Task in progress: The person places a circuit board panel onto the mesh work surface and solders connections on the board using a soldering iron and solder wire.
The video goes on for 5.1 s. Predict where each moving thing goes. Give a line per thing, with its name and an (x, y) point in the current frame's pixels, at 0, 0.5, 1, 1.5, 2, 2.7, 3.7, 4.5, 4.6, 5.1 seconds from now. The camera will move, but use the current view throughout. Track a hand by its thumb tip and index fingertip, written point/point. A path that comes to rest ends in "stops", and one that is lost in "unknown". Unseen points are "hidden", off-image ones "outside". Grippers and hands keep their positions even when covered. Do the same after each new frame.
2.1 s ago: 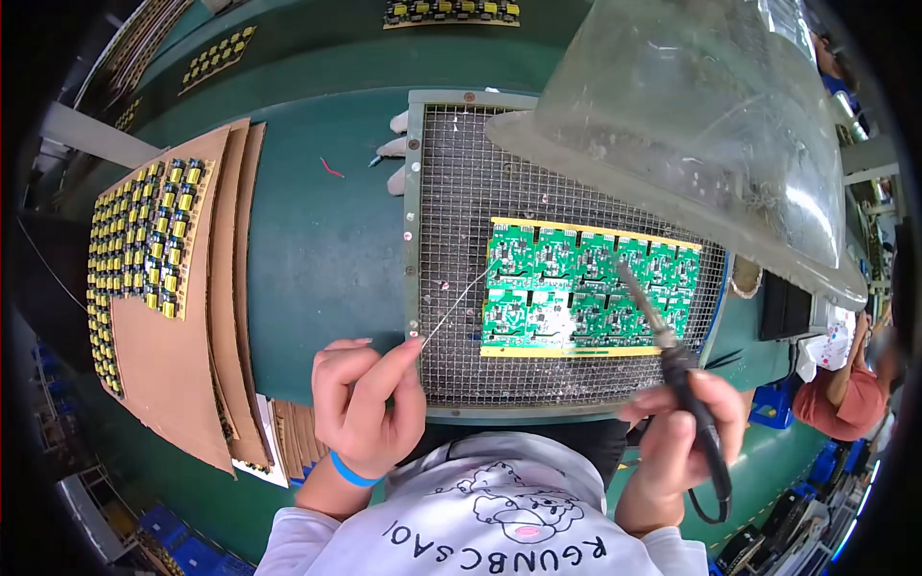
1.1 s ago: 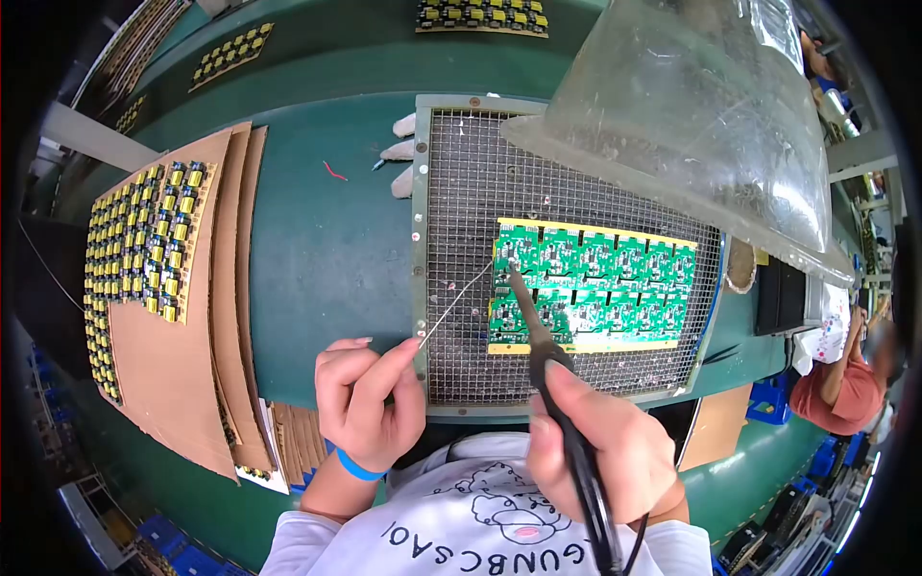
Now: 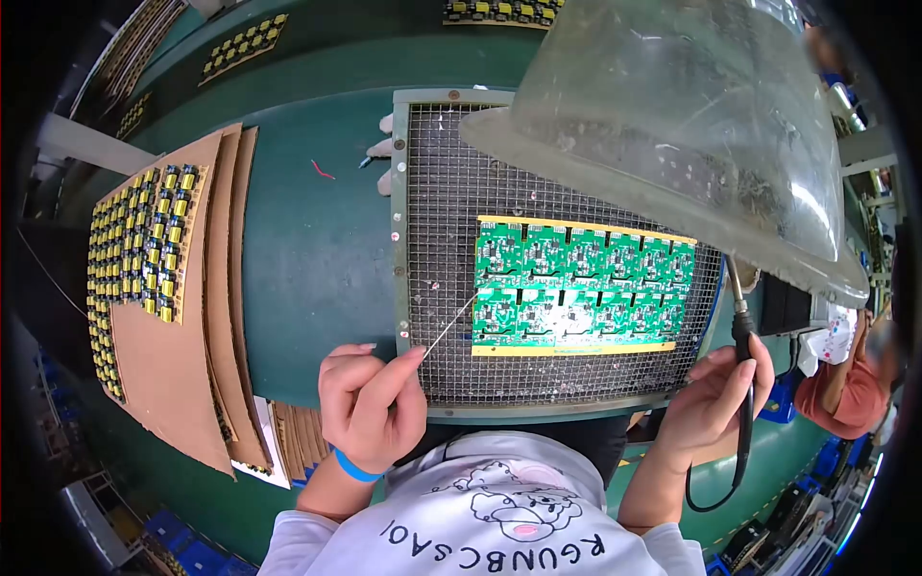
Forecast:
black-handled soldering iron: (745, 340) (731, 338) (731, 338) (729, 338) (729, 338) (673, 389) (648, 382) (642, 384) (646, 382) (685, 381)
thin silver solder wire: (451, 323) (453, 334) (441, 318) (456, 321) (499, 332) (535, 322) (535, 320) (538, 317) (536, 319) (559, 319)
left hand: (396, 368)/(412, 352) (404, 377)/(419, 363) (394, 376)/(405, 362) (414, 383)/(426, 368) (447, 390)/(467, 375) (478, 382)/(507, 366) (472, 384)/(501, 367) (481, 374)/(510, 356) (478, 376)/(505, 360) (493, 375)/(532, 357)
right hand: (753, 368)/(755, 334) (742, 366)/(742, 332) (743, 365)/(740, 333) (742, 364)/(738, 332) (740, 365)/(738, 334) (668, 414)/(673, 393) (642, 412)/(640, 393) (636, 420)/(632, 399) (644, 418)/(638, 399) (682, 408)/(681, 388)

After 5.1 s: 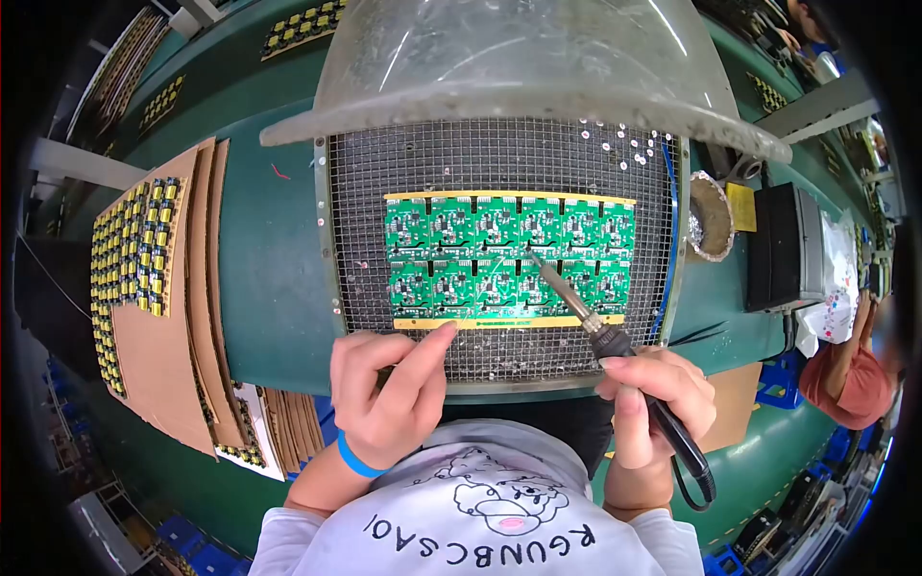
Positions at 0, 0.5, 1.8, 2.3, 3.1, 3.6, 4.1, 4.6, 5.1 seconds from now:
black-handled soldering iron: (618, 354) (637, 364) (694, 336) (729, 339) (704, 330) (693, 325) (706, 328) (678, 377) (649, 388)
thin silver solder wire: (480, 291) (504, 301) (572, 375) (582, 383) (536, 316) (541, 330) (581, 332) (555, 328) (557, 321)
left hand: (421, 350)/(444, 328) (439, 362)/(469, 340) (512, 402)/(553, 393) (518, 408)/(546, 399) (476, 366)/(513, 345) (487, 364)/(524, 346) (508, 371)/(550, 352) (480, 371)/(517, 359) (479, 371)/(516, 357)
right hand: (617, 386)/(613, 362) (632, 393)/(629, 373) (637, 396)/(705, 335) (681, 379)/(737, 341) (713, 356)/(711, 326) (703, 350)/(704, 320) (700, 354)/(718, 328) (662, 396)/(697, 369) (623, 398)/(668, 379)

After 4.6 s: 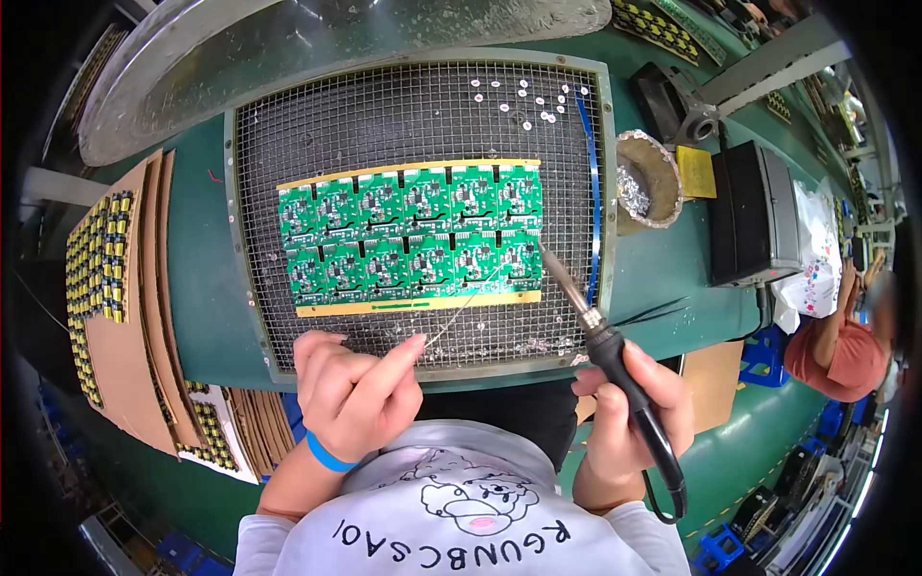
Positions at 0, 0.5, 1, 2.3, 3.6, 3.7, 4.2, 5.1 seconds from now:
black-handled soldering iron: (611, 361) (563, 375) (547, 380) (537, 381) (678, 322) (671, 333) (607, 369) (625, 358)
left hand: (385, 359)/(414, 344) (387, 359)/(415, 342) (384, 360)/(412, 346) (386, 363)/(413, 344) (396, 363)/(425, 348) (399, 363)/(427, 347) (405, 365)/(433, 350) (382, 359)/(407, 337)
right hand: (592, 384)/(634, 352) (535, 386)/(583, 364) (514, 397)/(565, 373) (508, 396)/(555, 367) (683, 345)/(692, 314) (677, 362)/(687, 329) (620, 390)/(619, 364) (647, 387)/(639, 356)

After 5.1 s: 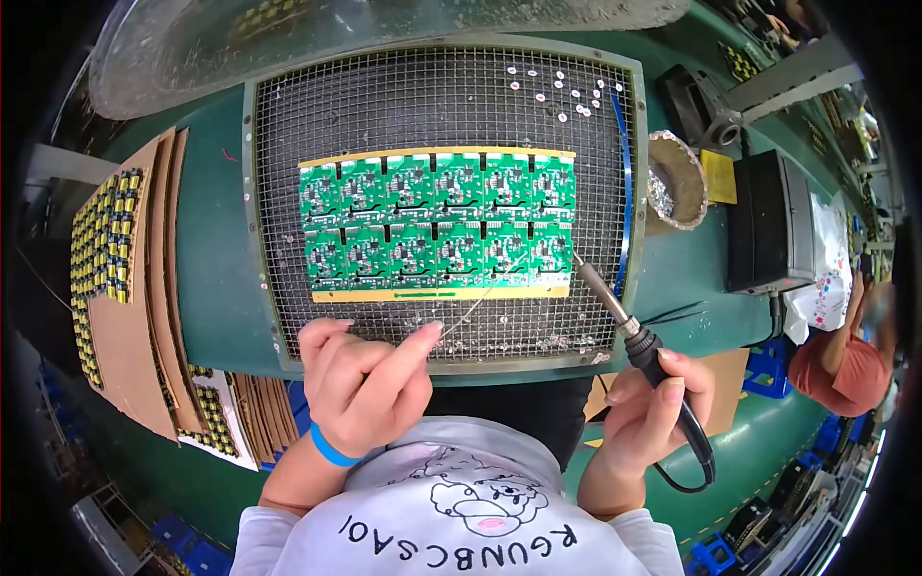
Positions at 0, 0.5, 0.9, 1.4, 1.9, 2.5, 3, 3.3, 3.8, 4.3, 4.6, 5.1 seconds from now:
black-handled soldering iron: (648, 359) (642, 355) (625, 365) (555, 366) (526, 383) (584, 387) (683, 398) (689, 407) (698, 391) (682, 390) (619, 394) (591, 376)
thin silver solder wire: (478, 301) (460, 291) (446, 290) (454, 295) (449, 301) (439, 306) (440, 279) (432, 283) (432, 282) (427, 306) (449, 306) (469, 287)
left hand: (400, 350)/(431, 327) (388, 345)/(416, 320) (376, 345)/(402, 320) (374, 350)/(397, 329) (365, 353)/(392, 332) (377, 344)/(401, 325) (376, 334)/(400, 316) (377, 336)/(390, 312) (377, 336)/(396, 314) (372, 339)/(399, 320) (383, 345)/(408, 325) (384, 344)/(407, 321)
right hand: (670, 389)/(662, 357) (666, 390)/(659, 355) (644, 406)/(645, 362) (537, 400)/(575, 354) (510, 411)/(555, 376) (573, 418)/(602, 380) (701, 425)/(698, 392) (710, 437)/(704, 400) (734, 419)/(711, 378) (689, 422)/(694, 385) (615, 409)/(641, 390) (591, 390)/(617, 372)

